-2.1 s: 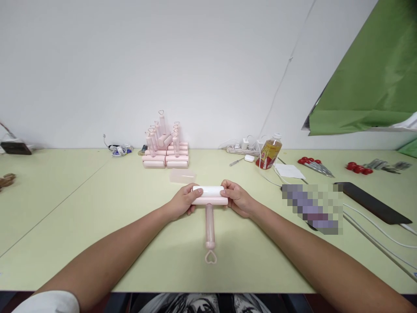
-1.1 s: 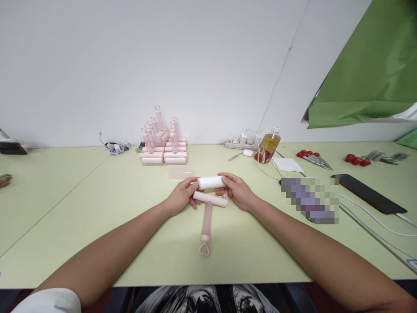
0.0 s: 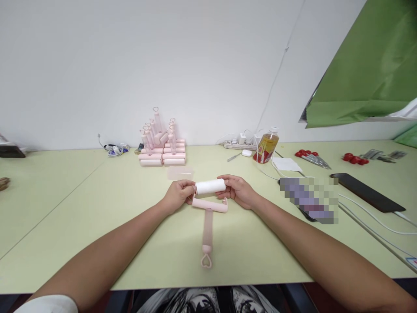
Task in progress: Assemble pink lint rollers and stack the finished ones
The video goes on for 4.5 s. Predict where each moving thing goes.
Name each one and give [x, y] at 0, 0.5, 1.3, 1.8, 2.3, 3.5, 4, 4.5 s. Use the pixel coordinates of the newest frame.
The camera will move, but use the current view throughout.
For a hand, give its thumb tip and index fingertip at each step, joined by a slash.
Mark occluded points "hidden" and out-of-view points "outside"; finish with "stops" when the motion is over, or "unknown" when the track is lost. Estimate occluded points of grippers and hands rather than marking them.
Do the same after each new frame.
white adhesive roll: [210, 187] [209, 186] [209, 188] [209, 187] [216, 179] [224, 168] [221, 171] [183, 166]
round pink roll end plug: hidden hidden hidden [192, 186] [193, 182] hidden hidden [170, 184]
round pink roll end plug: hidden hidden hidden [225, 186] hidden hidden hidden [187, 185]
left hand: [197, 189]/[199, 190] [193, 185]/[195, 184] [195, 184]/[193, 185] [194, 184]/[192, 182] [195, 183]/[192, 185] [207, 196]/[197, 205] [196, 186]/[190, 187] [181, 160]/[171, 150]
right hand: [223, 183]/[218, 179] [221, 183]/[217, 181] [222, 188]/[220, 184] [225, 191]/[219, 180] [222, 191]/[217, 182] [228, 175]/[224, 173] [226, 176]/[223, 175] [215, 190]/[212, 187]

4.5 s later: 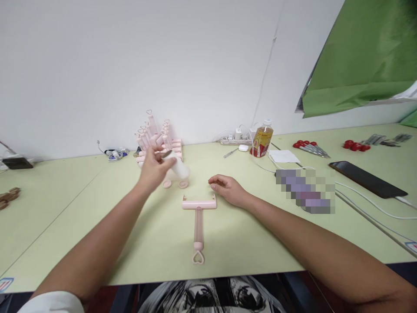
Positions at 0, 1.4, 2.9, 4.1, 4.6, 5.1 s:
pink lint roller head frame: [199, 204] [200, 201] [221, 202] [218, 194] [213, 183] [210, 184]
translucent pink handle tube: [199, 226] [203, 221] [200, 204] [200, 198] [204, 193] [205, 198]
pink heart-loop handle cap: [198, 255] [207, 248] hidden hidden hidden hidden
white adhesive roll: [177, 165] [155, 166] stops
left hand: [175, 159]/[165, 150] [189, 179]/[187, 168] [208, 213]/[207, 208] [207, 205]/[203, 204] [203, 202]/[202, 190] [209, 207]/[212, 193]
right hand: [211, 186]/[209, 184] [210, 204]/[208, 204] [225, 200]/[213, 202] [216, 196]/[218, 204] [219, 185]/[216, 187] [215, 196]/[210, 198]

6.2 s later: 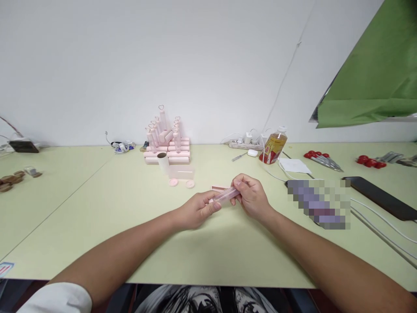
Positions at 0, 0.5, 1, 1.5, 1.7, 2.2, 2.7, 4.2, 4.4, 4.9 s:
pink lint roller head frame: [222, 189] [222, 189] [230, 191] [201, 189] [184, 187] [175, 199] [175, 199] [186, 195] [191, 194] [185, 189]
translucent pink handle tube: [225, 197] [244, 203] [240, 174] [238, 176] [232, 176] [211, 196] [207, 194] [191, 186] [192, 187] [188, 185]
pink heart-loop handle cap: hidden [214, 204] [196, 192] [209, 206] [204, 201] [186, 174] [160, 183] hidden hidden hidden
left hand: [223, 204]/[230, 206] [222, 204]/[212, 205] [198, 194]/[196, 195] [213, 213]/[212, 209] [209, 204]/[204, 207] [188, 176]/[186, 177] [160, 176]/[157, 177] [184, 191]/[182, 194] [184, 188]/[182, 192] [182, 184]/[183, 180]
right hand: [233, 180]/[235, 189] [224, 204]/[218, 203] [234, 177]/[236, 177] [227, 181]/[224, 179] [224, 185]/[223, 182] [217, 199]/[216, 195] [218, 197]/[213, 191] [218, 201]/[211, 194] stops

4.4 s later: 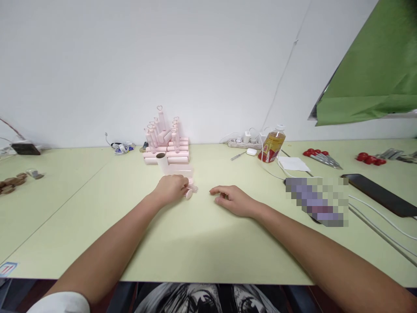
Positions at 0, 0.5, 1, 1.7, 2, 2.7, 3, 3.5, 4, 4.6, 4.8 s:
pink lint roller with heart handle: hidden hidden hidden hidden hidden [171, 105] [216, 143] [228, 179] [203, 199] [196, 191] [209, 208]
clear plastic roller cover: hidden hidden hidden hidden hidden [173, 114] [219, 154] [240, 178] [213, 195] [226, 178] [227, 176]
white adhesive roll: hidden hidden hidden hidden hidden hidden hidden [238, 178] [212, 196] [205, 187] [221, 206]
left hand: [184, 188]/[182, 192] [181, 184]/[182, 180] [165, 117]/[162, 105] [169, 122]/[157, 109] [174, 118]/[158, 110] [181, 85]/[173, 62] [214, 128]/[212, 98] [190, 184]/[191, 176] [196, 200]/[194, 200] [190, 193]/[190, 192] [204, 208]/[203, 206]
right hand: [217, 200]/[209, 195] [217, 199]/[210, 195] [217, 198]/[210, 195] [216, 199]/[209, 195] [216, 199]/[209, 195] [215, 197]/[209, 190] [230, 175]/[222, 166] [234, 169]/[231, 170] [215, 195]/[208, 183] [228, 179]/[229, 174] [233, 179]/[232, 173]

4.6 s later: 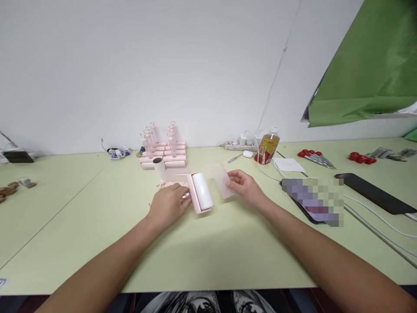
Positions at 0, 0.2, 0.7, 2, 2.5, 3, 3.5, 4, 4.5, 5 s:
pink lint roller with heart handle: [194, 195] [208, 212] [214, 225] [221, 224] [216, 211] [213, 202] [213, 203] [212, 204] [213, 201] [210, 203]
clear plastic roller cover: [223, 181] [225, 179] [221, 178] [214, 174] stops
white adhesive roll: [203, 191] [219, 210] [225, 224] [225, 213] [214, 201] [210, 190] [210, 192] [212, 192] [214, 187] [214, 185]
left hand: [188, 197]/[188, 197] [202, 212]/[202, 210] [206, 227]/[206, 224] [213, 217]/[211, 199] [209, 213]/[195, 201] [205, 201]/[191, 195] [203, 199]/[191, 196] [204, 198]/[191, 196] [203, 196]/[195, 193] [200, 193]/[192, 192]
right hand: [225, 182]/[227, 177] [230, 182]/[229, 176] [231, 181]/[227, 176] [219, 211]/[206, 201] [219, 204]/[211, 193] [221, 189]/[223, 184] [221, 191]/[226, 187] [217, 193]/[214, 187] [219, 190]/[218, 183] [219, 191]/[222, 183]

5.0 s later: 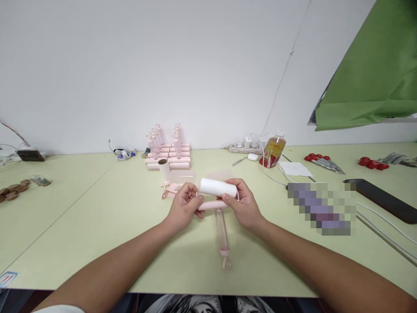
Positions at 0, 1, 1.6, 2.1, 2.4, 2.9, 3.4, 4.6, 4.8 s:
left hand: [205, 195]/[197, 194] [203, 193]/[195, 188] [207, 199]/[196, 188] [200, 190]/[192, 185] [199, 188]/[190, 184] [201, 189]/[191, 183] [199, 186]/[189, 182] [204, 189]/[194, 182] [205, 191]/[197, 183]
right hand: [223, 194]/[227, 185] [227, 188]/[231, 181] [231, 195]/[236, 185] [228, 184]/[225, 180] [228, 187]/[232, 184] [226, 188]/[229, 185] [226, 191]/[229, 183] [237, 178]/[237, 180] [235, 179]/[236, 177]

